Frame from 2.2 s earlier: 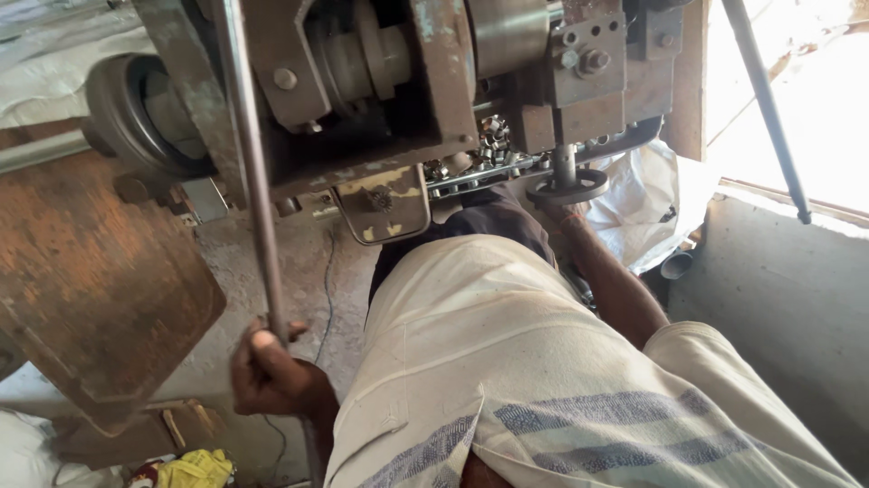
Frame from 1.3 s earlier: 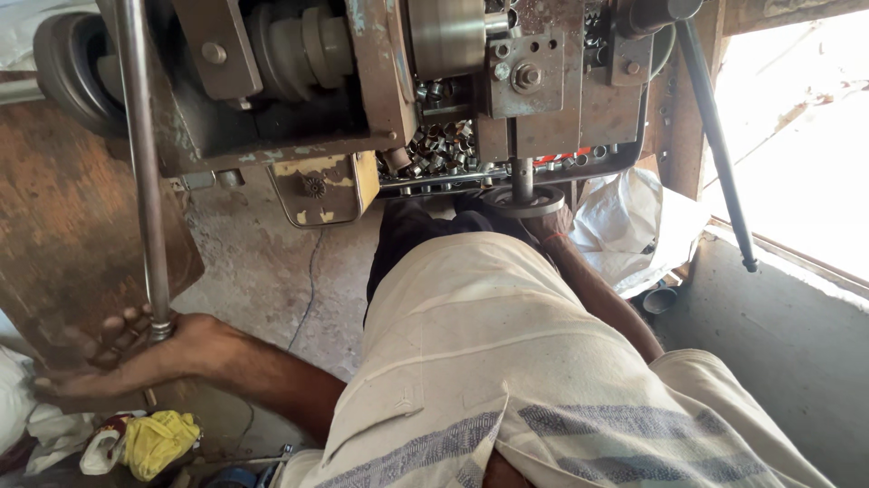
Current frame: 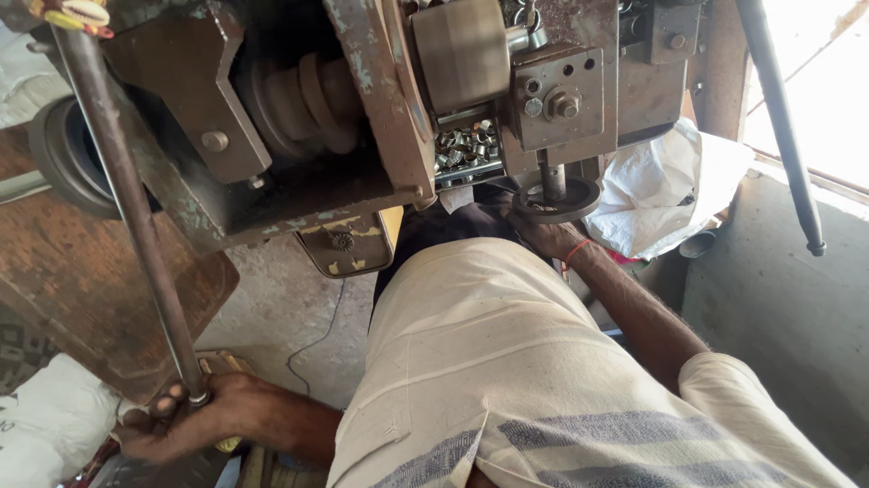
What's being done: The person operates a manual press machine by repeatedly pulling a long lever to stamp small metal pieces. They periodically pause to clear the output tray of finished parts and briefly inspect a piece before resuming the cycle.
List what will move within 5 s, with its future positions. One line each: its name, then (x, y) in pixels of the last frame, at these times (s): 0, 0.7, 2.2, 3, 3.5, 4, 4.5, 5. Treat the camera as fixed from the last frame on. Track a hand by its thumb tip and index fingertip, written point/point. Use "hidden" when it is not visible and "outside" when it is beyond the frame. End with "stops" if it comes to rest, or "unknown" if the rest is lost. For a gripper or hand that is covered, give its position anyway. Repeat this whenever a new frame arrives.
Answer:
long steel lever: (132, 203) (135, 210) (118, 208) (109, 210) (112, 206) stops
left hand: (121, 439)/(136, 413) (112, 439)/(128, 416) (91, 440)/(102, 417) (75, 433)/(99, 411) (84, 432)/(101, 414) (86, 434)/(112, 411) stops
right hand: (507, 218)/(509, 217) (507, 217)/(509, 218) (508, 216)/(518, 224) (566, 207)/(561, 194) (588, 205)/(585, 192) (573, 207)/(546, 220) (609, 198)/(566, 210) (627, 191)/(587, 221)

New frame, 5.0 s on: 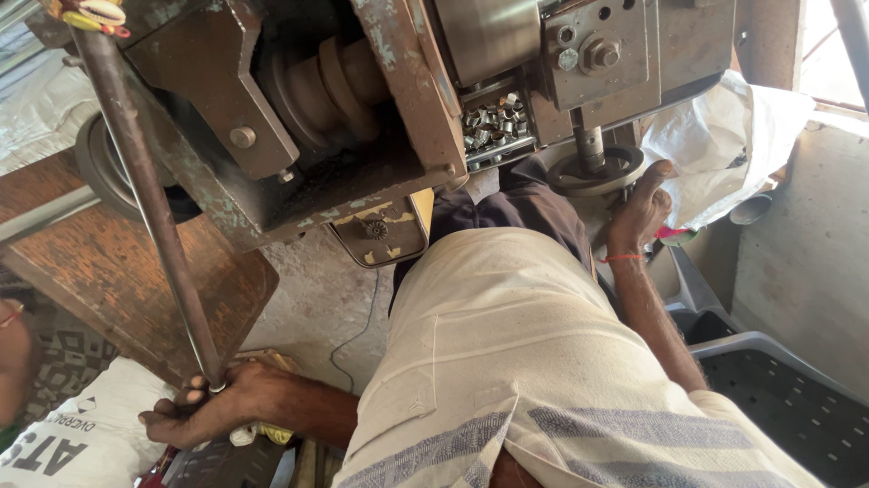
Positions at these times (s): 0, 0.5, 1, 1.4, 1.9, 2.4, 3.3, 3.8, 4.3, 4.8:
left hand: (146, 423)/(164, 403) (145, 423)/(164, 403) (144, 426)/(165, 407) (138, 430)/(174, 414) (160, 422)/(186, 404) (129, 431)/(163, 409) (132, 429)/(167, 412) (135, 426)/(170, 408) (137, 428)/(161, 407) (131, 437)/(166, 417)
right hand: (668, 165)/(624, 199) (680, 157)/(643, 198) (592, 188)/(584, 204) (603, 192)/(594, 188) (582, 185)/(579, 172) (591, 180)/(581, 172) (666, 149)/(631, 185) (553, 191)/(554, 209) (559, 208)/(560, 202) (580, 197)/(573, 192)

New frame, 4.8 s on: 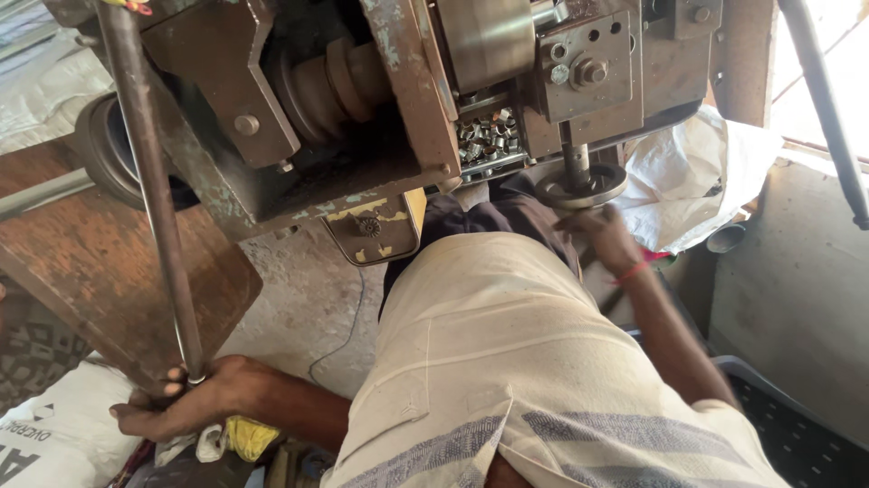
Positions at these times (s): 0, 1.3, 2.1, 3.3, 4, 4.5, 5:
long steel lever: (153, 190) (160, 187) (168, 184) (159, 188) (175, 190) (166, 188) (161, 189)
left hand: (116, 416)/(153, 399) (123, 413)/(164, 392) (129, 407)/(158, 386) (120, 413)/(152, 393) (119, 402)/(145, 385) (137, 411)/(159, 387) (117, 410)/(153, 395)
right hand: (573, 203)/(567, 198) (558, 194)/(557, 216) (564, 204)/(563, 194) (655, 161)/(613, 195) (595, 190)/(588, 186) (573, 195)/(575, 184) (573, 193)/(565, 191)

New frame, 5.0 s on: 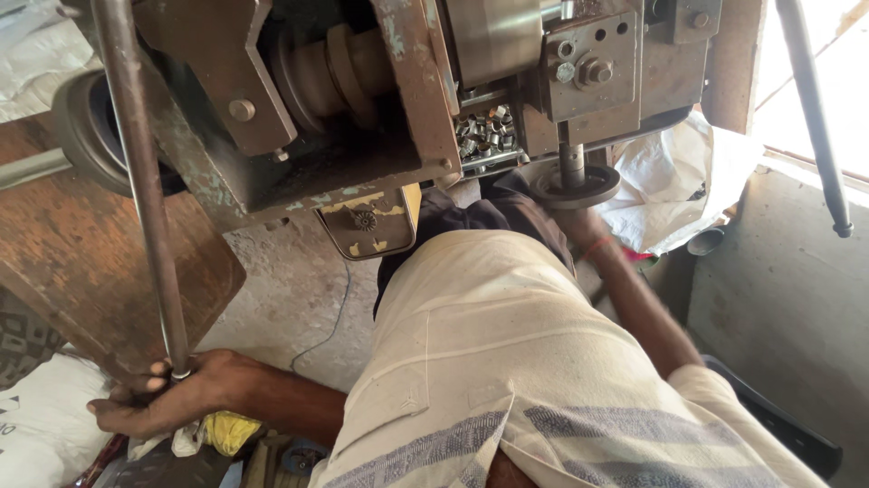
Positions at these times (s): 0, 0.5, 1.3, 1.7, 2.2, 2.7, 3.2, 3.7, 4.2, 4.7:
left hand: (96, 413)/(134, 397) (98, 414)/(129, 393) (99, 408)/(134, 390) (114, 405)/(139, 384) (93, 416)/(130, 396) (96, 416)/(132, 396) (98, 417)/(137, 398) (101, 417)/(139, 401) (107, 411)/(139, 391) (99, 414)/(120, 392)
right hand: (565, 195)/(558, 194) (640, 173)/(603, 193) (567, 194)/(565, 192) (561, 200)/(558, 191) (583, 196)/(574, 184) (635, 174)/(595, 197) (644, 169)/(605, 203) (600, 195)/(588, 186) (567, 203)/(569, 193) (553, 202)/(552, 200)

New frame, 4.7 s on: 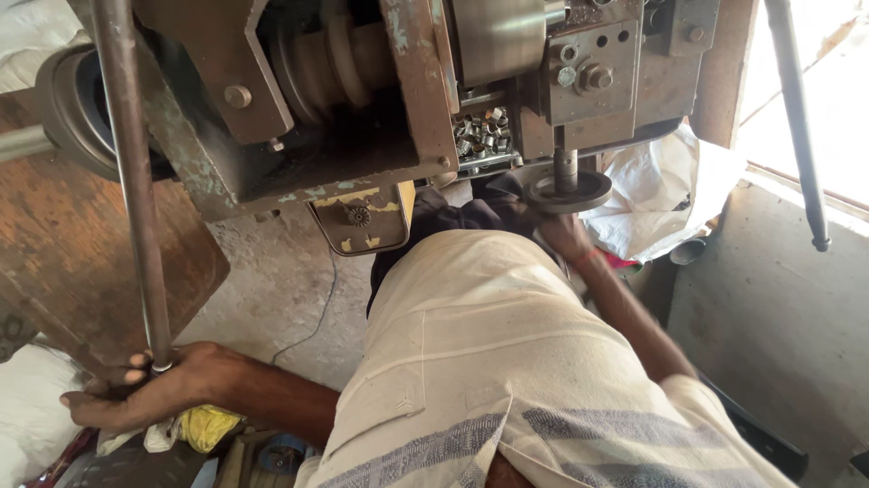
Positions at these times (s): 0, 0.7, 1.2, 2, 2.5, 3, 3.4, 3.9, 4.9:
long steel lever: (137, 176) (127, 179) (131, 175) (158, 184) (222, 231) (218, 256) (228, 242) (229, 239) (229, 228)
round metal handwheel: (566, 190) (566, 184) (573, 186) (562, 189) (549, 177) (547, 200) stops
left hand: (75, 407)/(98, 384) (81, 408)/(103, 386) (81, 403)/(110, 384) (116, 389)/(142, 366) (267, 337)/(234, 314) (266, 314)/(235, 279) (266, 303)/(232, 267) (269, 303)/(236, 268) (279, 303)/(245, 269)
right hand: (547, 204)/(545, 202) (635, 167)/(589, 194) (534, 196)/(532, 199) (579, 213)/(561, 216) (549, 205)/(542, 192) (605, 148)/(641, 93) (597, 61)/outside outside (780, 143)/(730, 146)

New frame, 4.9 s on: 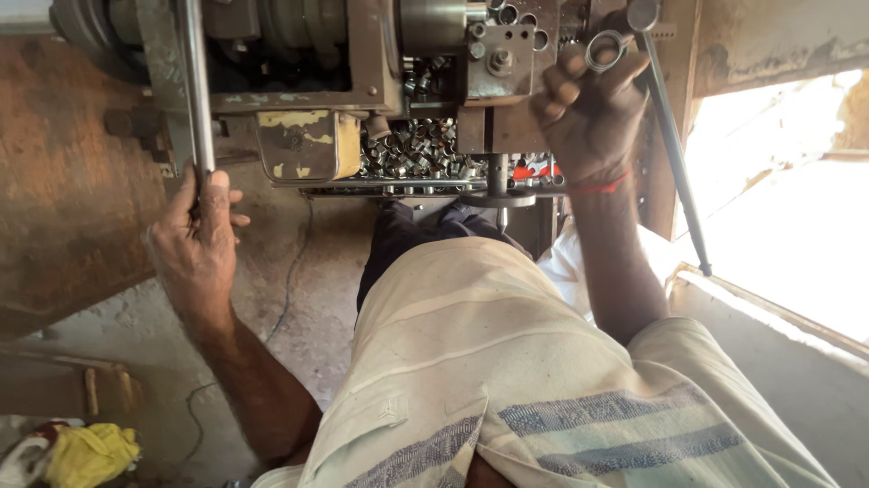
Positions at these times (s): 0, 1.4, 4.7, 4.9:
long steel lever: (197, 98) (197, 93) (199, 141) (188, 141)
small shiny metal ring: (606, 52) (543, 156) hidden hidden
left hand: (222, 177)/(200, 157) (225, 179)/(207, 151) (222, 190)/(208, 169) (206, 197)/(187, 186)
right hand: (637, 64)/(603, 69) (571, 157)/(545, 176) unknown

